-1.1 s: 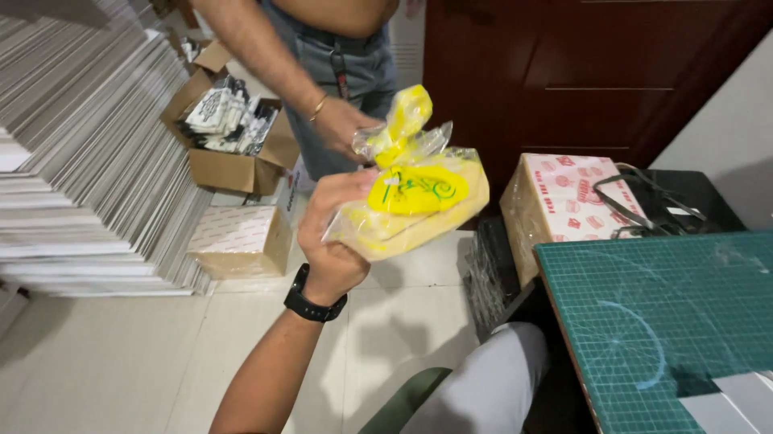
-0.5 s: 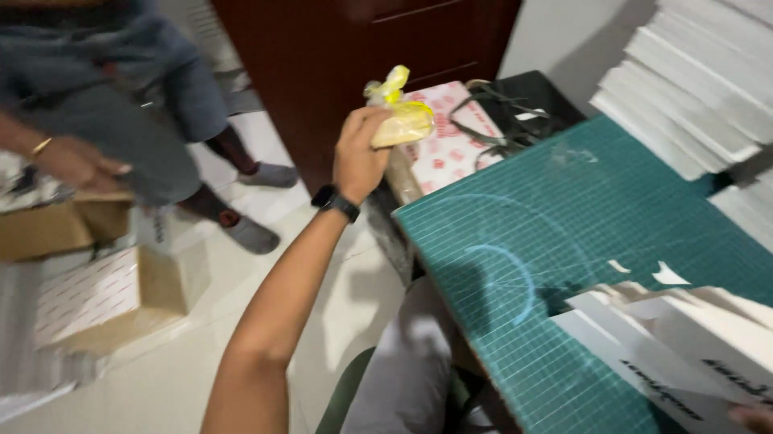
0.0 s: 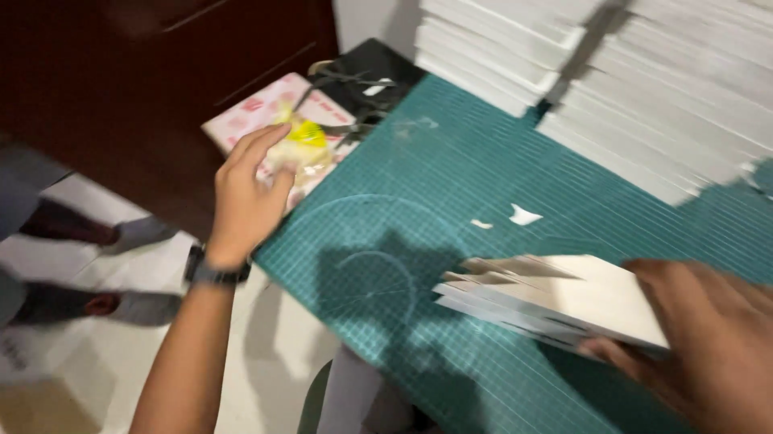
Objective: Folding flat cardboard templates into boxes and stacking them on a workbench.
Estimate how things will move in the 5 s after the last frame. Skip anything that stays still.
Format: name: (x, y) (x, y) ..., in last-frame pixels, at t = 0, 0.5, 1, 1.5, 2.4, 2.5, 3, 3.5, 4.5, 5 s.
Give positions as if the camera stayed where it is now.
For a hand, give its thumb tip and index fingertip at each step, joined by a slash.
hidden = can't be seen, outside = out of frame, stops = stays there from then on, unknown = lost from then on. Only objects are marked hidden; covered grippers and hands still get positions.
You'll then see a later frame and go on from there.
bundle of white printed cardboard templates: (568, 304) (597, 312) (665, 333) (673, 326) (644, 314) (630, 305) (590, 333) (608, 308) outside outside
left hand: (290, 174)/(297, 137) (568, 322)/(587, 270) (599, 323)/(592, 201) (577, 329)/(558, 230) (555, 300)/(567, 266) (560, 303)/(569, 263) (527, 282)/(522, 218) (534, 309)/(541, 260) outside outside
right hand: (585, 342)/(622, 273) (628, 373)/(697, 255) (720, 364)/outside (724, 368)/outside (704, 363)/outside (660, 354)/(750, 301) (664, 357)/(686, 326) (638, 355)/(703, 311) unknown

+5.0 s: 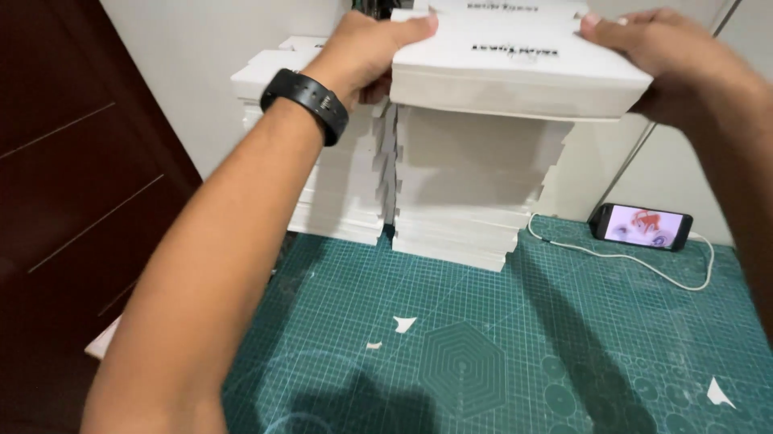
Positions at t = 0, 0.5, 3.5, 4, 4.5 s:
bundle of white printed cardboard templates: (513, 54) (503, 76) hidden hidden hidden
left hand: (437, 20)/(400, 44) (443, 67)/(438, 41) unknown
right hand: (580, 25)/(595, 36) (553, 51)/(596, 57) outside outside outside

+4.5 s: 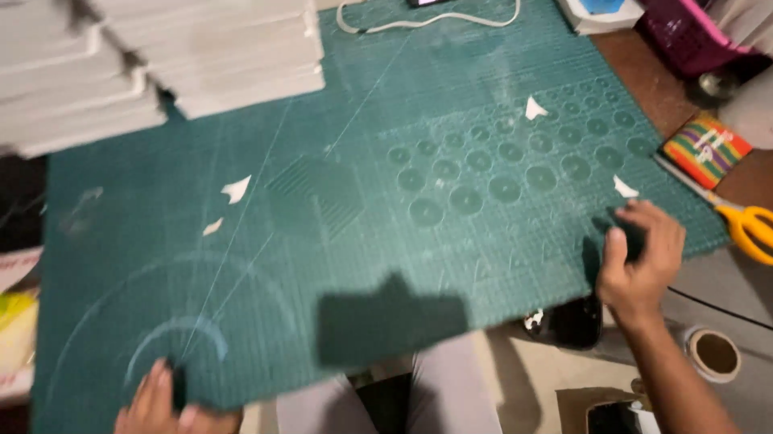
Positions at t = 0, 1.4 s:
left hand: (186, 410)/(164, 372) (224, 393)/(201, 364)
right hand: (618, 230)/(620, 217) (595, 230)/(615, 196)

